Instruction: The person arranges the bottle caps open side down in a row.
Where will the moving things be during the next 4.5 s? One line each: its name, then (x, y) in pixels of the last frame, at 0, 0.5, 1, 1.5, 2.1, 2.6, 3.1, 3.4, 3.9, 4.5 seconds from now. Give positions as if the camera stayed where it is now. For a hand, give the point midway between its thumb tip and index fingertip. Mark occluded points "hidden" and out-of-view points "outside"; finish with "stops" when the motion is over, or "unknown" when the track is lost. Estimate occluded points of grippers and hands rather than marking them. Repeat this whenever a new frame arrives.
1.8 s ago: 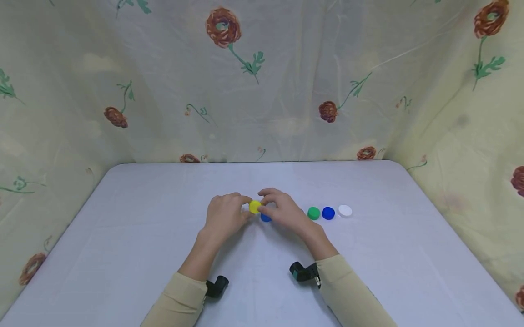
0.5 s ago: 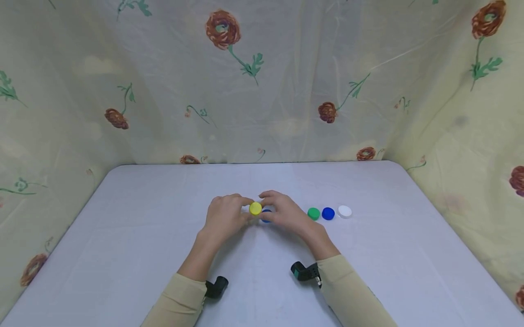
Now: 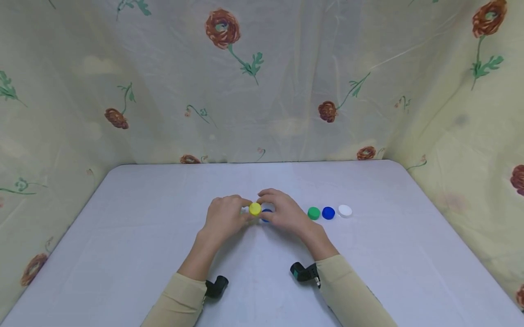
left hand: (259, 208) (259, 209) (258, 210) (258, 211) (257, 212) (258, 213) (257, 213) (256, 212) (254, 213) (245, 213)
right hand: (264, 207) (263, 208) (263, 210) (261, 211) (262, 211) (263, 211) (263, 212) (262, 211) (258, 211) (251, 212)

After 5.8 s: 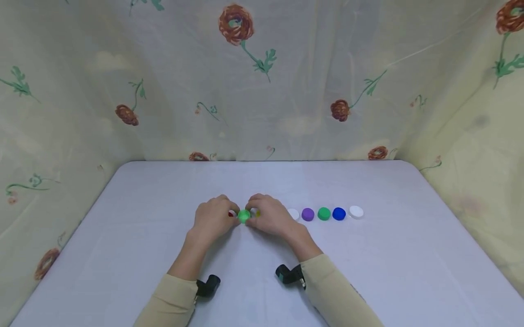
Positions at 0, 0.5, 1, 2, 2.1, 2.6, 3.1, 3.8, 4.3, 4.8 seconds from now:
right hand: (253, 212) (255, 210) (256, 207) stops

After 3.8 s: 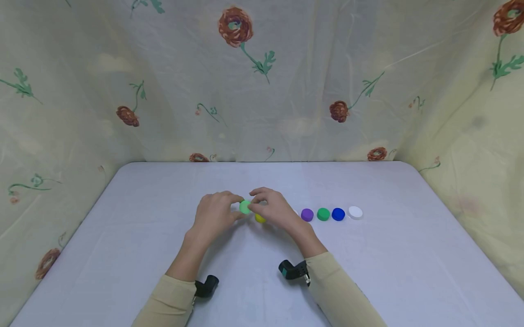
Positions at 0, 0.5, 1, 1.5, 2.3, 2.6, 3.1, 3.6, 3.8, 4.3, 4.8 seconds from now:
light green bottle cap: (245, 207) (246, 206) (245, 206) (245, 206) (245, 210) (245, 211) (244, 214) (244, 215) stops
left hand: (251, 206) (252, 205) (251, 205) (250, 206) (250, 210) (250, 211) (250, 213) (250, 213) (250, 213) (248, 212) (241, 214)
right hand: (256, 205) (256, 203) (255, 205) (255, 204) (255, 209) (255, 210) (255, 211) (255, 212) (254, 212) (249, 211) (243, 212)

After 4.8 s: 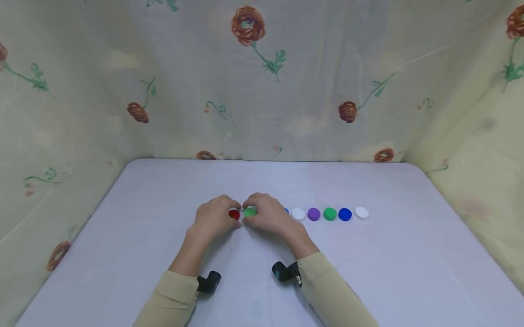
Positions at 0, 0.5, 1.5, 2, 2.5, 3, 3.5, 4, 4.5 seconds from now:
red bottle cap: (234, 214) (233, 215) (235, 210) (237, 206) stops
left hand: (248, 212) (243, 211) (242, 208) (242, 206) stops

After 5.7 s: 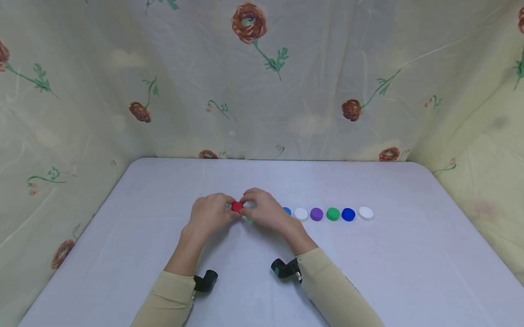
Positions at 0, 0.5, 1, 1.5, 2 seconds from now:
right hand: (248, 204) (249, 208) (250, 209) (250, 207) (261, 196)

